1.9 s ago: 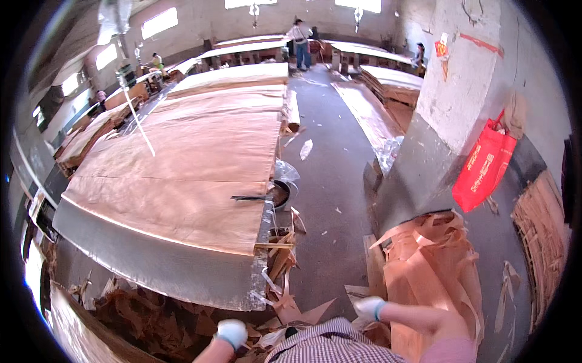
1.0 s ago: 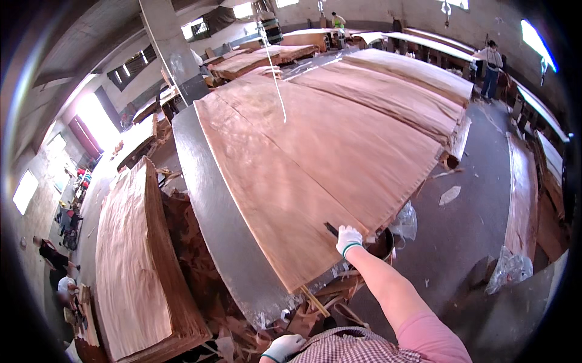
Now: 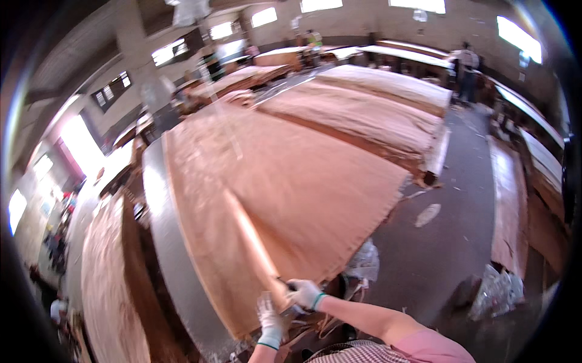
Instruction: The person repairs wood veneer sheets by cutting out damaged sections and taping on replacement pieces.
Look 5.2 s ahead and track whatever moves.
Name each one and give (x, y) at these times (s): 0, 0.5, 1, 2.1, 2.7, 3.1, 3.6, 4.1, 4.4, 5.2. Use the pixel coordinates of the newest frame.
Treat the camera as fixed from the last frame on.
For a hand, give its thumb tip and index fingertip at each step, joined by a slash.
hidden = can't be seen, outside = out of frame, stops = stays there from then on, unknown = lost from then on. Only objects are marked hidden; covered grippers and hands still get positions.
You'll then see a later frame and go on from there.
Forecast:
black utility knife: (287, 284) hidden hidden hidden (370, 304) (258, 337) (259, 331) (241, 312) (225, 310) (256, 304)
large veneer sheet: (268, 204) (272, 183) (277, 181) (277, 188) (283, 200) (255, 222) (235, 214) (230, 211) (232, 215) (238, 228)
long bamboo stick: hidden hidden hidden hidden hidden (240, 320) (218, 280) (203, 260) (185, 254) (192, 235)
left hand: (293, 313)/(267, 294) (280, 297)/(267, 288) (279, 296)/(267, 289) (273, 301)/(266, 295) (226, 292)/(226, 284) (157, 319)/(159, 312) (182, 352)/(184, 346) (195, 346)/(200, 346) (156, 341)/(157, 339) outside
right hand: (286, 290)/(285, 287) (367, 332)/(366, 326) (379, 331)/(379, 328) (407, 341)/(409, 340) (375, 312)/(373, 309) (261, 345)/(263, 319) (260, 337)/(258, 324) (239, 318)/(239, 307) (227, 317)/(228, 309) (259, 310)/(258, 298)

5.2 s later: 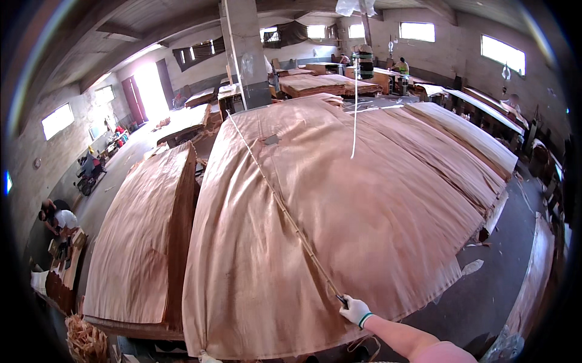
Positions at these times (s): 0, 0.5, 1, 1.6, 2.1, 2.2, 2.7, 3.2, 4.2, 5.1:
black utility knife: (343, 300) (385, 271) outside hidden hidden hidden hidden (242, 227) (258, 162) (263, 141)
large veneer sheet: (318, 222) (343, 219) (330, 203) stops
long bamboo stick: (286, 213) (348, 189) (374, 194) stops
orange veneer offcut: hidden hidden hidden hidden hidden hidden outside (298, 219) (255, 174) (258, 152)
left hand: (198, 351)/(197, 352) (279, 354)/(278, 347) outside outside outside outside (203, 326)/(208, 326) (212, 234)/(223, 234) (225, 141)/(228, 142) (258, 115)/(256, 113)
right hand: (341, 307)/(342, 295) (385, 275)/(386, 268) outside unknown

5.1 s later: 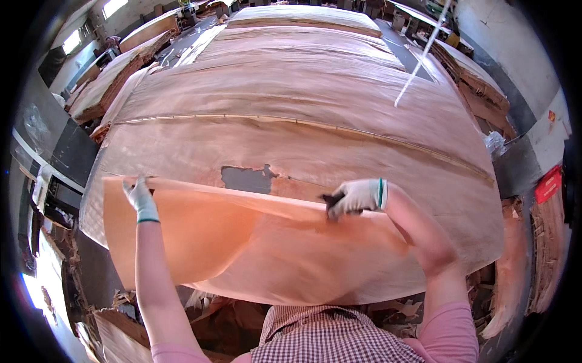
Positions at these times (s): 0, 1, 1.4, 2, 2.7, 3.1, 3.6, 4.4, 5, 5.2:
black utility knife: (335, 202) (310, 173) (318, 160) (240, 194) (222, 182) (229, 182) (227, 182) stops
orange veneer offcut: (241, 227) (247, 213) (251, 217) (211, 207) stops
left hand: (142, 171)/(131, 171) (195, 245)/(184, 228) (244, 216)/(237, 192) (206, 185)/(199, 173) (208, 188)/(204, 174) (209, 182)/(199, 170) unknown
right hand: (331, 220)/(335, 219) (316, 176)/(317, 174) (327, 162)/(328, 160) (232, 194)/(238, 192) (216, 179)/(218, 182) (222, 178)/(224, 177) (221, 177)/(222, 177) (222, 177)/(224, 176) (220, 177)/(224, 176) (216, 177)/(217, 177)

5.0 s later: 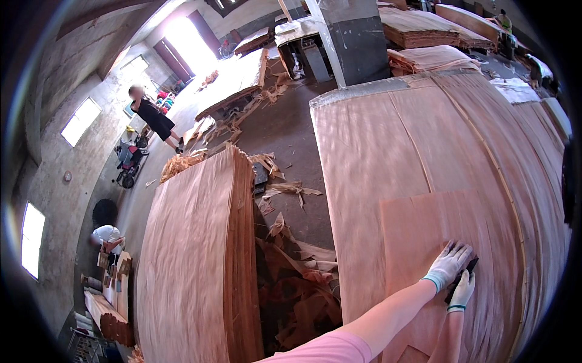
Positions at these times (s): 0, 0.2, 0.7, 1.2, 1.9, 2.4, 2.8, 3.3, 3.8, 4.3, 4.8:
black utility knife: (462, 279) (463, 278) (462, 272) (465, 257) (437, 324) (499, 330) (468, 250) outside outside outside hidden
orange veneer offcut: (432, 270) (432, 270) (432, 270) (432, 270) (432, 270) (432, 270) (432, 270) (432, 270) (432, 270) (433, 316) (445, 343)
left hand: (461, 265)/(468, 246) (463, 263)/(468, 250) (457, 258)/(465, 242) (459, 259)/(465, 239) (460, 293)/(477, 277) (459, 299)/(472, 286) (459, 303)/(467, 292) (459, 297)/(471, 286) (460, 294)/(472, 284) (461, 297)/(473, 286) (464, 298)/(473, 283)
right hand: (467, 270)/(466, 268) (466, 269)/(465, 265) (458, 278)/(459, 282) (460, 266)/(463, 268) (433, 340)/(437, 339) (496, 338)/(499, 334) (474, 260)/(473, 258) outside outside outside unknown

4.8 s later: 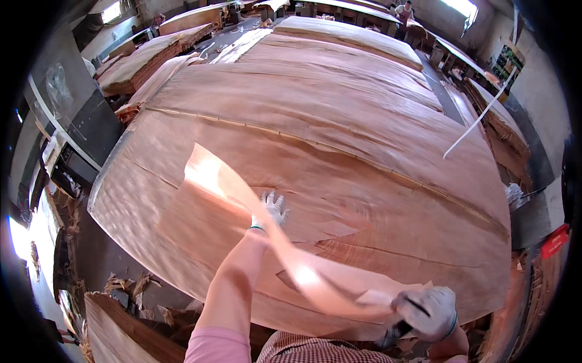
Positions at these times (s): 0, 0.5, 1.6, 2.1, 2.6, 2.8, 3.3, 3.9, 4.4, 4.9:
black utility knife: (405, 319) (349, 299) (392, 278) (434, 252) (466, 226) (476, 217) (496, 172) (483, 104) (505, 173) (486, 203)
orange veneer offcut: (282, 250) (262, 269) (318, 258) (376, 245) (427, 228) (444, 222) (463, 238) stops
white tape strip: (468, 132) (468, 132) (468, 132) (468, 132) (468, 132) (468, 132) (468, 132) (463, 129) (476, 163) (449, 263)
left hand: (285, 210)/(280, 196) (237, 286)/(243, 279) (345, 318)/(354, 303) (353, 345)/(358, 337) outside/(303, 356) outside/(330, 356) (398, 324)/(398, 317) (366, 274)/(363, 267) (482, 187)/(482, 176) (475, 211)/(477, 214)
right hand: (402, 311)/(398, 304) (347, 301)/(348, 295) (386, 287)/(388, 274) unknown

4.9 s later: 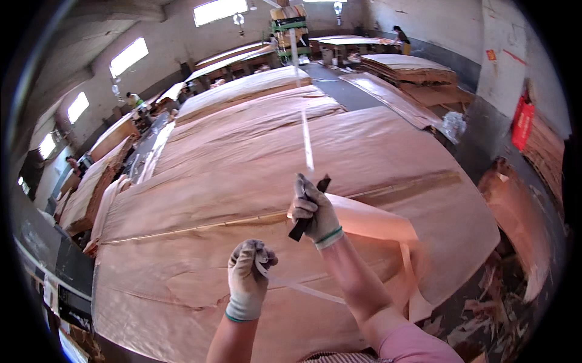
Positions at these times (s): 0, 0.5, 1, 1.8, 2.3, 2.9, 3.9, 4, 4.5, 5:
black utility knife: (309, 209) (291, 258) (220, 358) (185, 327) (211, 332) (233, 332) (270, 291) (274, 301) (261, 307) (258, 315)
white tape strip: (296, 286) (226, 293) (194, 331) (187, 312) (214, 317) (231, 323) (268, 284) (270, 286) (252, 292) (241, 297)
left hand: (245, 243)/(254, 243) (206, 273)/(214, 269) (155, 303)/(158, 297) (172, 273)/(164, 262) (180, 286)/(180, 278) (214, 310)/(214, 298) (257, 278)/(262, 267) (259, 277)/(262, 266) (233, 274)/(233, 261) (233, 305)/(235, 291)
right hand: (309, 185)/(298, 180) (282, 238)/(273, 238) (214, 362)/(212, 361) (174, 319)/(178, 316) (202, 321)/(204, 319) (221, 322)/(222, 323) (262, 280)/(261, 285) (263, 287)/(262, 292) (250, 299)/(251, 303) (247, 307)/(248, 312)

